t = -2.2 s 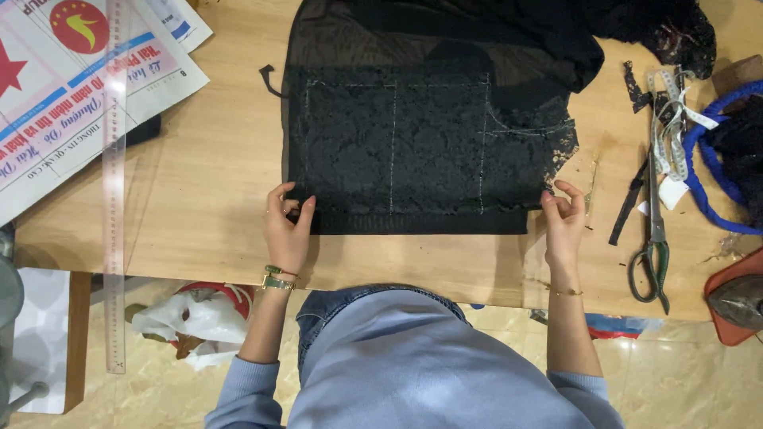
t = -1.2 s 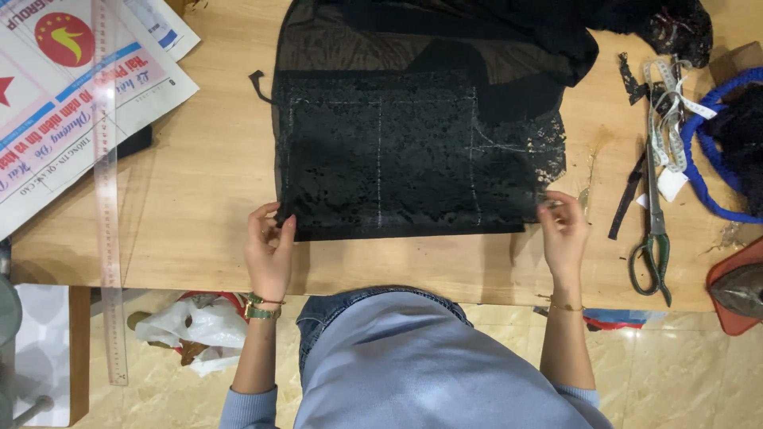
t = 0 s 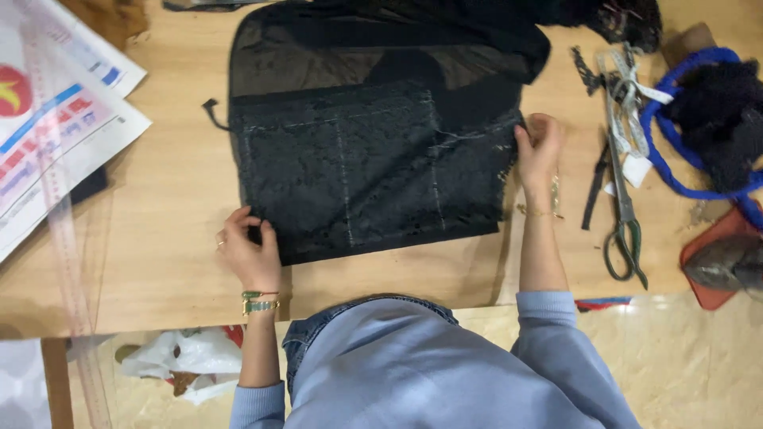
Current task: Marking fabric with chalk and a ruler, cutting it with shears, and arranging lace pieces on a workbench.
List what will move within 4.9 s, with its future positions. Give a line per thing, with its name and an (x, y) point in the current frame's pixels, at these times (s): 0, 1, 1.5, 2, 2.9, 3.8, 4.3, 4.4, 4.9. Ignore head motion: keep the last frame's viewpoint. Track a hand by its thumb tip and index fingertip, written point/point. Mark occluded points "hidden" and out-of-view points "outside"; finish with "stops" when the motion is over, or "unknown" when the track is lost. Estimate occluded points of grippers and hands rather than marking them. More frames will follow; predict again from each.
left hand: (264, 226)/(248, 212) (209, 130)/(199, 107) (243, 101)/(237, 74) (260, 143)/(242, 124) (297, 116)/(285, 115) (288, 104)/(280, 107) (299, 100)/(297, 81) (299, 102)/(297, 83) (336, 199)/(331, 173)
right hand: (517, 126)/(534, 117) (517, 131)/(523, 131) (518, 131)/(524, 129) (523, 130)/(529, 130) (511, 132)/(524, 126) (525, 124)/(533, 128) (522, 120)/(529, 123) (520, 122)/(528, 125) (518, 163)/(537, 151)

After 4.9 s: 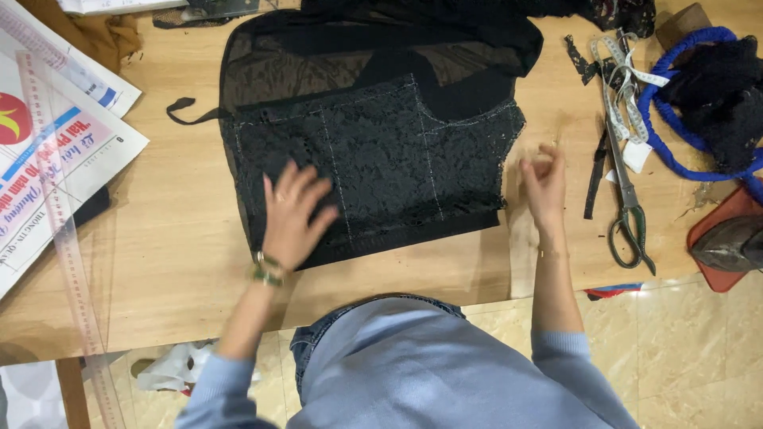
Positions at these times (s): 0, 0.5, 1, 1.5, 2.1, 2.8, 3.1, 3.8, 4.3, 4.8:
black lace bodice piece: (372, 164) (376, 169) (375, 178) (380, 183) (381, 180) (384, 178) (382, 177) (383, 184) stops
left hand: (335, 208)/(329, 182) (322, 248)/(333, 234) (279, 255)/(295, 250) (286, 269)/(294, 263) (288, 268)/(292, 262) (289, 270)/(284, 263) (287, 266)/(285, 262) (284, 279)/(284, 275) (263, 288)/(264, 278) (261, 224)/(250, 224)
right hand: (516, 160)/(535, 147) (516, 125)/(537, 116) (549, 128)/(563, 128) (530, 132)/(541, 131) (520, 143)/(538, 129) (514, 175)/(535, 156) (510, 194)/(530, 172) (512, 199)/(528, 180) (511, 200)/(520, 186) (509, 201)/(518, 187)

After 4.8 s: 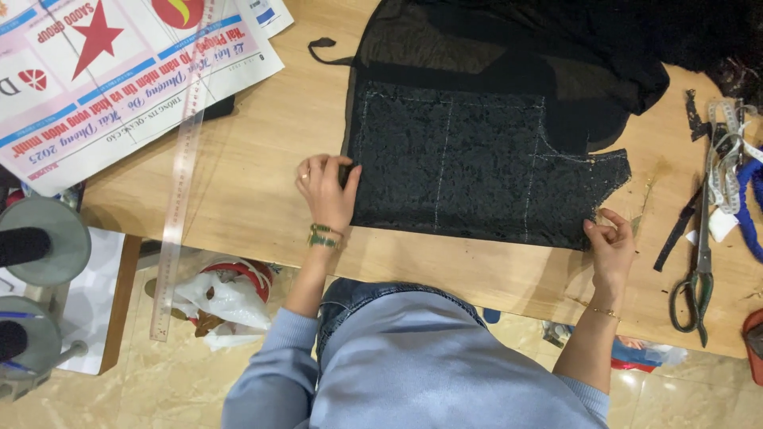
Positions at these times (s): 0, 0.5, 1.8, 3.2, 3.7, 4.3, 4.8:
left hand: (358, 167)/(348, 163) (367, 145)/(360, 147) (364, 116)/(360, 96) (385, 228)/(388, 220) (328, 232)/(327, 234) (353, 219)/(343, 220) (345, 221)/(338, 222)
right hand: (589, 221)/(602, 210) (588, 221)/(599, 210) (580, 216)/(599, 209) (571, 224)/(592, 208) (583, 224)/(595, 211) (581, 220)/(592, 208) (574, 219)/(591, 207)

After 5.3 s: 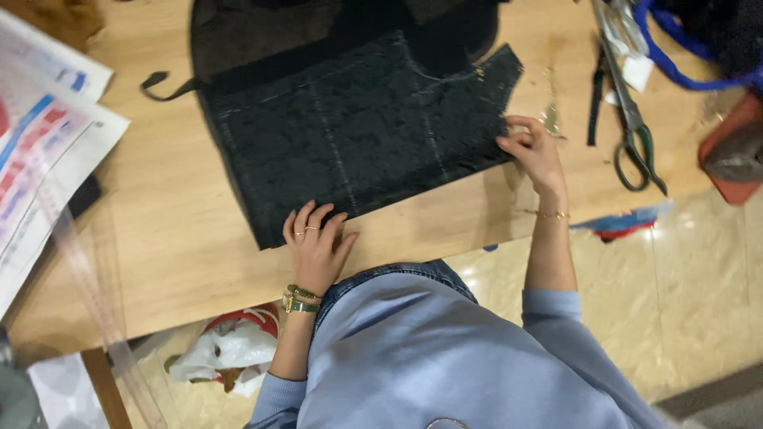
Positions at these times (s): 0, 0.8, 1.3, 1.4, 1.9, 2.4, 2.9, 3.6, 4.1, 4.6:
long clear ruler: (74, 244) (74, 244) (74, 244) (74, 244) (74, 244) (74, 244) (92, 264) (384, 269) (481, 213) (485, 202)
small white tailor's chalk: (610, 99) (610, 99) (610, 99) (610, 99) (612, 100) (607, 100) (540, 95) (416, 300) (487, 263) (489, 248)
green-handled tailor's shears: (631, 113) (631, 113) (632, 105) (639, 105) (654, 92) stops
left hand: (355, 233)/(344, 217) (384, 211)/(380, 205) (429, 198)/(428, 192) (429, 195)/(429, 190) (440, 199)/(439, 192) (353, 226)/(349, 222) (114, 293)/(83, 305) (392, 285)/(386, 257) (454, 173)/(457, 142) (470, 136)/(452, 92)
right hand: (497, 140)/(509, 119) (538, 134)/(546, 118) (626, 125)/(650, 96) (633, 121)/(658, 94) (606, 105)/(625, 96) (606, 101)/(618, 103) (538, 103)/(544, 105) (417, 302)/(424, 298) (488, 266)/(488, 268) (490, 249)/(490, 251)

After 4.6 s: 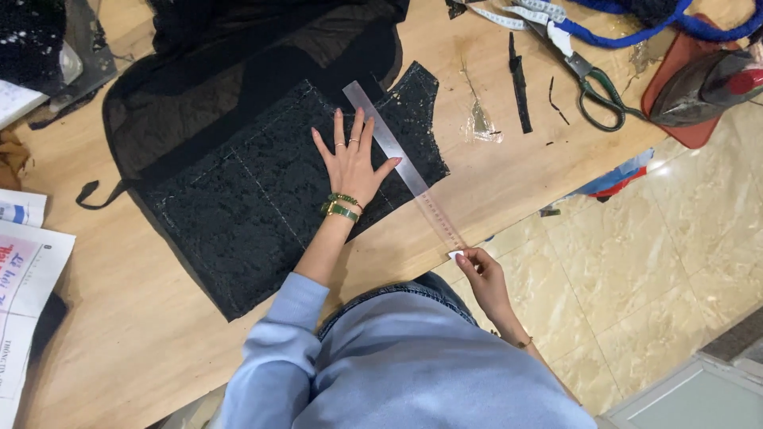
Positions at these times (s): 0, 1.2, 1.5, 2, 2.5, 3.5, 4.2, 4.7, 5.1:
long clear ruler: (435, 214) (430, 210) (431, 209) (432, 208) (430, 208) (426, 205) (420, 204) (424, 210) (427, 208)
small white tailor's chalk: (455, 255) (455, 253) (456, 252) (460, 250) (455, 255) (390, 109) (362, 57) (500, 192) (471, 235)
left hand: (400, 157)/(371, 120) (399, 156)/(372, 114) (399, 155)/(371, 114) (398, 154)/(371, 114) (396, 155)/(371, 113) (398, 160)/(370, 116) (397, 165)/(369, 125) (380, 144)/(370, 120) (388, 155)/(369, 121)
right hand: (455, 258)/(457, 258) (454, 255)/(455, 256) (456, 253)/(456, 254) (461, 252)/(463, 253) (454, 256)/(455, 258) (391, 112)/(393, 103) (365, 48)/(366, 54) (508, 183)/(508, 182) (473, 240)/(477, 229)

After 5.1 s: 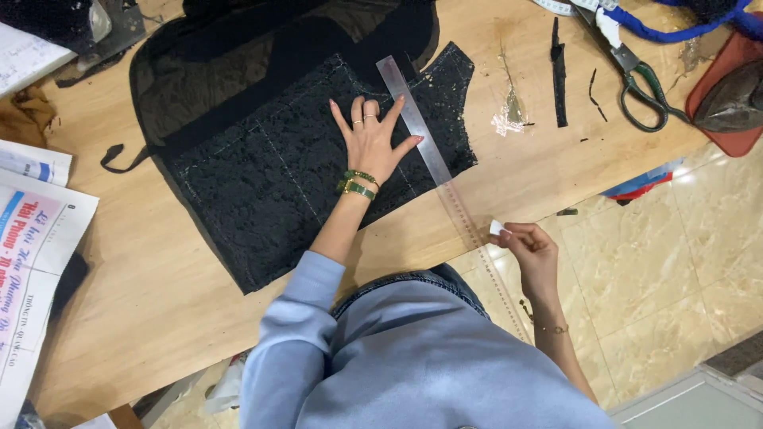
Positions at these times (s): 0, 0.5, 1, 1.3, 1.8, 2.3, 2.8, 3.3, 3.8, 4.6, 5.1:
long clear ruler: (453, 197) (453, 196) (454, 195) (454, 195) (455, 197) (459, 199) (458, 200) (543, 165) (418, 153) (244, 328) (265, 348)
small white tailor's chalk: (496, 228) (477, 264) (475, 261) (483, 256) (458, 174) (467, 222) (474, 263) (528, 228) (445, 216) (330, 318) (293, 275)
left hand: (418, 138)/(401, 101) (404, 121)/(402, 99) (370, 98)/(400, 99) (421, 135)/(400, 96) (444, 164)/(418, 120) (445, 171)/(419, 121) (445, 171)/(420, 121) (422, 216)/(405, 201) (381, 245)/(373, 239) (296, 331)/(254, 310) (280, 352)/(272, 357)
right hand: (498, 233)/(503, 222) (474, 266)/(476, 265) (482, 262)/(481, 264) (486, 257)/(487, 257) (461, 176)/(460, 171) (476, 206)/(476, 210) (478, 265)/(480, 267) (535, 229)/(535, 230) (452, 214)/(453, 216) (332, 317)/(331, 313) (297, 272)/(299, 267)

